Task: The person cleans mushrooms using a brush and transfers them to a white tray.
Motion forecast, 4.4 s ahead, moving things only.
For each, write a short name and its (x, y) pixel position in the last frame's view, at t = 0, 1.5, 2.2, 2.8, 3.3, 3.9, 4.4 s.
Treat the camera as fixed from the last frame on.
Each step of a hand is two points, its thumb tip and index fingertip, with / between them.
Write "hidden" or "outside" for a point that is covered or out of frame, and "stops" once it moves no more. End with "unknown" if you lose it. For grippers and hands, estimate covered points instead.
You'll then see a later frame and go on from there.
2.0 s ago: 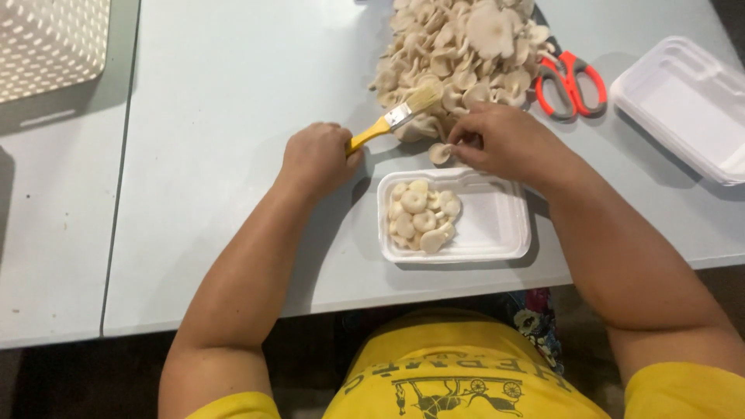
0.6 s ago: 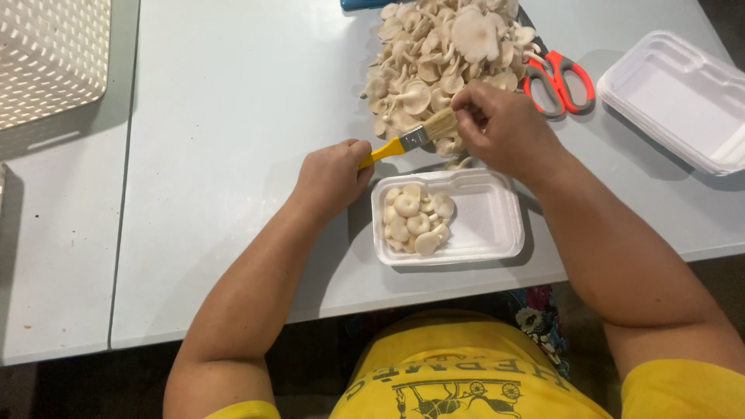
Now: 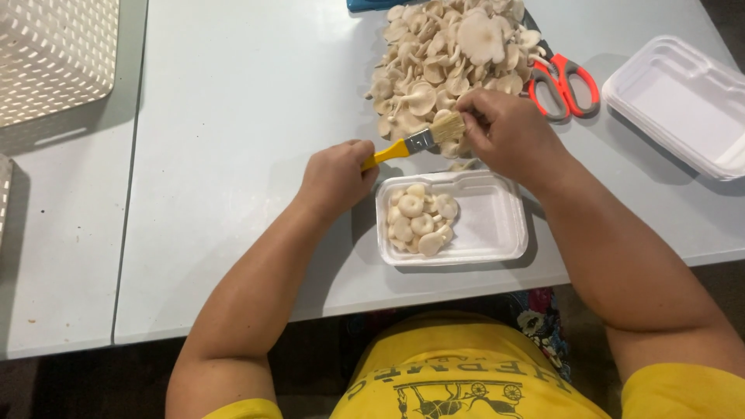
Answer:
yellow-handled paintbrush: (411, 144) (392, 135) (383, 71) (401, 110) (410, 121) (398, 121) (406, 122)
small white oyster mushroom: hidden (446, 114) (457, 106) (463, 106) hidden hidden hidden
left hand: (370, 167)/(366, 166) (353, 159)/(351, 158) (334, 103)/(323, 112) (350, 132)/(351, 137) (362, 142)/(360, 145) (355, 147)/(356, 142) (361, 146)/(364, 141)
right hand: (462, 120)/(458, 115) (463, 120)/(458, 114) (476, 103)/(468, 100) (485, 104)/(476, 103) (475, 101)/(470, 104) (455, 108)/(450, 99) (459, 109)/(455, 99)

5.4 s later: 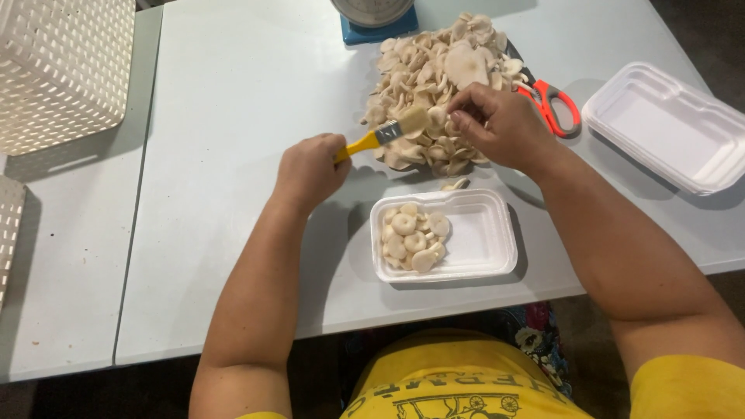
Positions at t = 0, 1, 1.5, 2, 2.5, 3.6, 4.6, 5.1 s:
yellow-handled paintbrush: (382, 136) (381, 138) (393, 143) (397, 147) (385, 137) (370, 130) (391, 138) (380, 134)
left hand: (339, 160)/(340, 159) (342, 163)/(340, 161) (352, 162)/(354, 158) (355, 169)/(354, 166) (346, 165)/(342, 164) (331, 159)/(330, 157) (346, 159)/(348, 158) (336, 156)/(338, 156)
right hand: (458, 117)/(452, 112) (452, 127)/(450, 120) (446, 132)/(444, 126) (445, 136)/(441, 127) (452, 126)/(448, 118) (456, 122)/(450, 116) (448, 132)/(442, 123) (449, 126)/(444, 122)

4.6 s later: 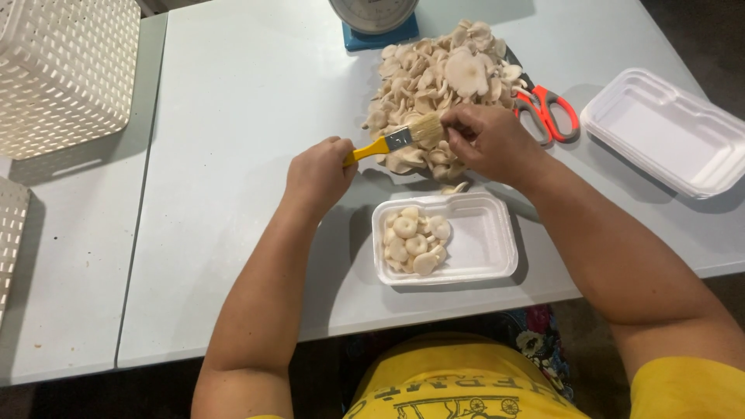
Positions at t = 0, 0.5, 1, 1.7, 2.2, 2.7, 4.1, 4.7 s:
yellow-handled paintbrush: (391, 142) (380, 138) (378, 137) (376, 136) (376, 140) (389, 142) stops
left hand: (347, 163)/(349, 162) (337, 160)/(339, 159) (335, 161)/(337, 158) (335, 158)/(337, 156) (333, 158)/(335, 158) (346, 160)/(348, 159) stops

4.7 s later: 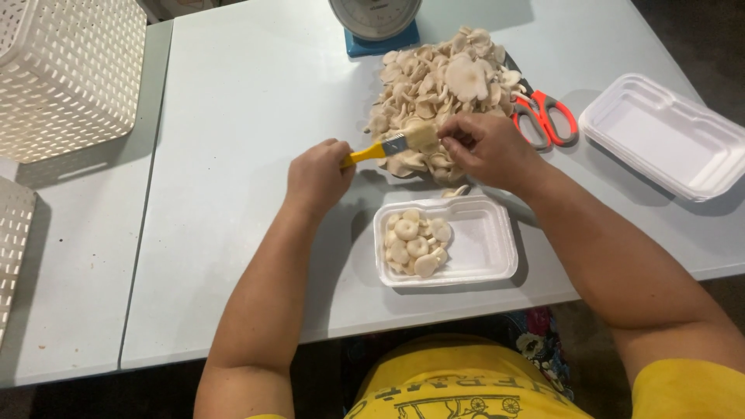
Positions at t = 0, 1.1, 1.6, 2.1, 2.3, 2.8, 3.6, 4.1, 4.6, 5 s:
yellow-handled paintbrush: (388, 148) (393, 149) (389, 145) (396, 152) (377, 147) (394, 157) (393, 159) (390, 159) (371, 149) (388, 157)
left hand: (346, 163)/(347, 164) (355, 168)/(355, 168) (348, 166)/(350, 164) (354, 172)/(357, 170) (340, 171)/(338, 169) (354, 174)/(357, 174) (352, 176)/(354, 173) (351, 177)/(351, 174) (336, 171)/(335, 168) (351, 175)/(349, 175)

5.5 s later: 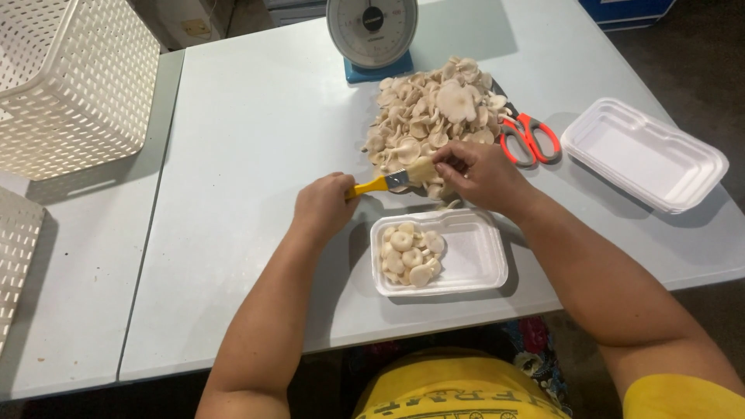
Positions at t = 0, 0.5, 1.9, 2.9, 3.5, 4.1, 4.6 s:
yellow-handled paintbrush: (390, 182) (373, 172) (371, 171) (370, 172) (366, 168) (365, 168) (388, 182)
left hand: (351, 197)/(353, 196) (335, 193)/(339, 191) (335, 190)/(339, 188) (337, 192)/(337, 189) (332, 190)/(334, 187) (330, 189)/(332, 186) (350, 197)/(353, 194)

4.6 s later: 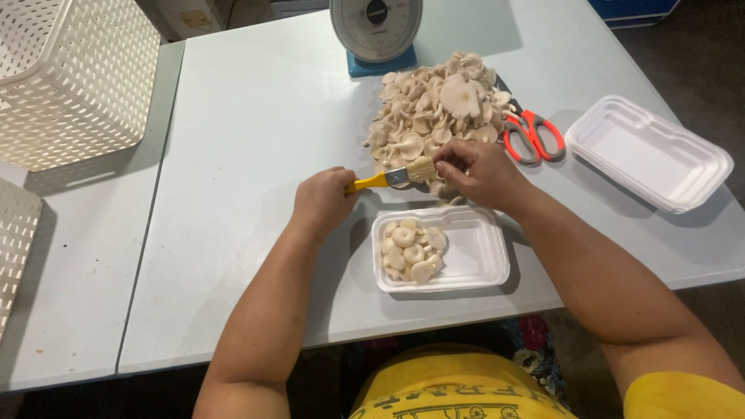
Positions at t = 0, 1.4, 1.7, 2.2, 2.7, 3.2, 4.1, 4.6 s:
yellow-handled paintbrush: (390, 178) (383, 174) (378, 171) (384, 176) (368, 165) (382, 173) (365, 163) (389, 176)
left hand: (351, 192)/(355, 190) (345, 192)/(348, 188) (340, 191)/(343, 187) (346, 193)/(350, 189) (334, 189)/(336, 186) (346, 192)/(347, 188) (330, 187)/(332, 185) (350, 193)/(352, 191)
right hand: (436, 169)/(433, 164) (440, 166)/(437, 162) (444, 162)/(440, 157) (439, 167)/(434, 162) (448, 156)/(443, 152) (444, 162)/(439, 158) (448, 156)/(444, 152) (441, 164)/(439, 158)

